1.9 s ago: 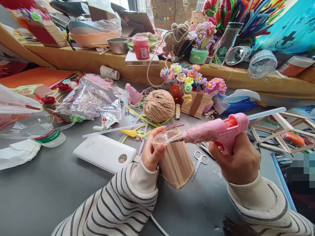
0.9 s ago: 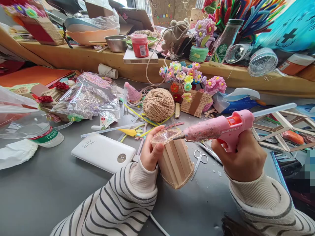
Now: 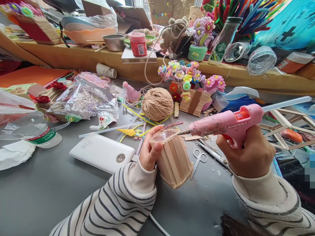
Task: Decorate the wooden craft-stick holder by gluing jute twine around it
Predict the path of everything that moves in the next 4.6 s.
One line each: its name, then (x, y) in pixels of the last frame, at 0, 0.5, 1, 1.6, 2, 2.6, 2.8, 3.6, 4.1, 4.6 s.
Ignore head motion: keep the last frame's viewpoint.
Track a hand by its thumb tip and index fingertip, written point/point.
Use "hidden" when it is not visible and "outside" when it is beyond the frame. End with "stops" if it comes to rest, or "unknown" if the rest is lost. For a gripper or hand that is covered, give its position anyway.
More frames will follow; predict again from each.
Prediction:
right hand: (221, 132)/(227, 121) (220, 133)/(223, 123) (218, 136)/(222, 122) (219, 134)/(222, 128) (221, 132)/(226, 134) (222, 132)/(227, 132) (222, 131)/(226, 129) (224, 130)/(230, 132) (222, 131)/(233, 133) (223, 130)/(230, 136)

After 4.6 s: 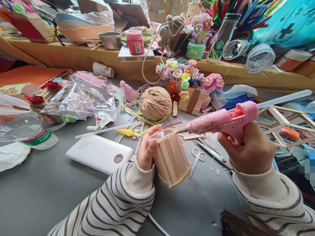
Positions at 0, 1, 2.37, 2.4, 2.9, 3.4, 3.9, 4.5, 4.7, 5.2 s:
pink hot glue gun: (233, 119) (231, 119) (228, 120) (228, 120) (227, 116) (214, 118) (216, 122) stops
wooden craft-stick holder: (170, 158) (170, 158) (169, 158) (169, 158) (168, 158) (168, 162) (179, 179) (180, 179) (179, 175) (177, 171)
piece of jute twine: (164, 138) (164, 136) (163, 135) (163, 135) (162, 135) (163, 137) (184, 139) (188, 139) (190, 142) (186, 147)
left hand: (151, 138)/(158, 127) (148, 134)/(159, 127) (147, 133)/(159, 127) (147, 133)/(159, 127) (148, 131)/(159, 127) (147, 133)/(163, 127) (163, 156)/(177, 132) (171, 156)/(182, 136) (167, 149)/(174, 135) (164, 145)/(168, 133)
right hand: (221, 129)/(227, 134) (222, 129)/(224, 129) (220, 129)/(220, 122) (220, 129)/(220, 121) (214, 124)/(225, 115) (208, 123)/(217, 127) (191, 132)/(181, 135) (197, 127)/(190, 135) (218, 124)/(212, 126) (206, 147)/(202, 151)

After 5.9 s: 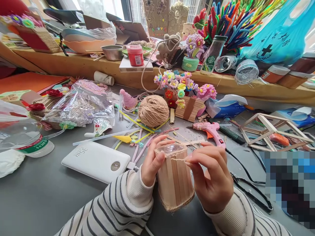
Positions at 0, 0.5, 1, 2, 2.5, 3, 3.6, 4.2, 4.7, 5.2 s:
wooden craft-stick holder: (175, 178) (174, 179) (174, 179) (174, 180) (173, 180) (171, 178) (169, 179) (168, 186) stops
piece of jute twine: (178, 159) (175, 161) (174, 161) (174, 161) (174, 162) (174, 165) (171, 157) stops
left hand: (163, 152)/(166, 137) (160, 159)/(166, 138) (164, 161)/(166, 138) (169, 162)/(166, 138) (168, 162)/(166, 141) (164, 167)/(163, 140) (159, 159)/(162, 140) (161, 151)/(167, 144) (163, 155)/(168, 144) (164, 153)/(167, 144)
right hand: (192, 157)/(186, 162) (189, 159)/(182, 164) (188, 159)/(182, 163) (188, 159)/(180, 163) (187, 159)/(180, 164) (187, 161)/(188, 169) (190, 158)/(184, 160) (189, 157)/(188, 156) (189, 157)/(187, 157) (190, 160)/(187, 160)

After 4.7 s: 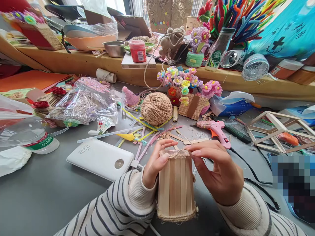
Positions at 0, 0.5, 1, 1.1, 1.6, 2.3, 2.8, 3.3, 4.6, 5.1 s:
wooden craft-stick holder: (176, 185) (174, 184) (174, 184) (174, 184) (173, 183) (172, 182) (172, 184) (171, 183) (169, 171) (171, 171)
piece of jute twine: (177, 155) (176, 154) (176, 153) (176, 153) (174, 158) (172, 158) (172, 157) (171, 153) (173, 177) (174, 177)
left hand: (168, 153)/(172, 142) (168, 152)/(170, 142) (166, 150)/(169, 143) (165, 151)/(168, 142) (162, 157)/(168, 142) (156, 156)/(166, 141) (157, 155)/(168, 143) (154, 150)/(169, 142) (169, 182)/(161, 145) (171, 186)/(165, 147)
right hand: (194, 157)/(193, 157) (195, 159)/(193, 159) (196, 159)/(191, 162) (196, 159)/(192, 163) (198, 162)/(193, 166) (198, 160)/(193, 163) (197, 159)/(193, 162) (194, 156)/(188, 154) (183, 173)/(183, 142) (182, 176)/(183, 142)

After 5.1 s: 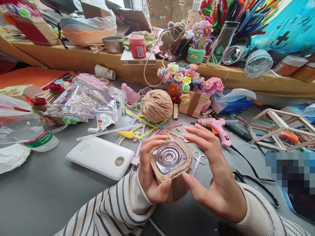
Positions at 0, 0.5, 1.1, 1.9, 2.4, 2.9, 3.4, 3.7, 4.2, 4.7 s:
piece of jute twine: (175, 174) (176, 178) (176, 176) (177, 176) (178, 180) (176, 173) (167, 155) (166, 147) (170, 144) (167, 148)
left hand: (172, 183)/(165, 144) (178, 186)/(171, 147) (176, 184)/(170, 145) (178, 184)/(172, 147) (179, 188)/(173, 150) (173, 182)/(170, 147) (154, 161)/(161, 140) (151, 147)/(159, 136) (156, 142)/(162, 132) (159, 146)/(162, 133)
right hand: (183, 174)/(184, 139) (182, 179)/(182, 144) (182, 178)/(183, 144) (180, 180)/(183, 143) (178, 181)/(181, 144) (182, 166)/(183, 139) (187, 181)/(179, 135) (180, 218)/(173, 136) (185, 201)/(177, 137) (175, 202)/(172, 140)

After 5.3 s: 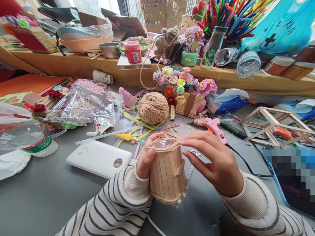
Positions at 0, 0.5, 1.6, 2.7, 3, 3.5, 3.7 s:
wooden craft-stick holder: (167, 170) (169, 172) (162, 158) (164, 164) (163, 166) (161, 168) (161, 169)
piece of jute twine: (166, 150) (168, 151) (159, 164) (157, 148) (156, 143) (154, 135) (154, 137)
left hand: (150, 146)/(161, 135) (161, 147)/(167, 138) (153, 168)/(150, 135) (141, 149)/(154, 133) unknown
right hand: (186, 149)/(180, 145) (185, 153)/(177, 147) (178, 166)/(175, 142) (189, 189)/(178, 134) (198, 184)/(180, 133) (200, 187)/(183, 130) (196, 184)/(183, 129)

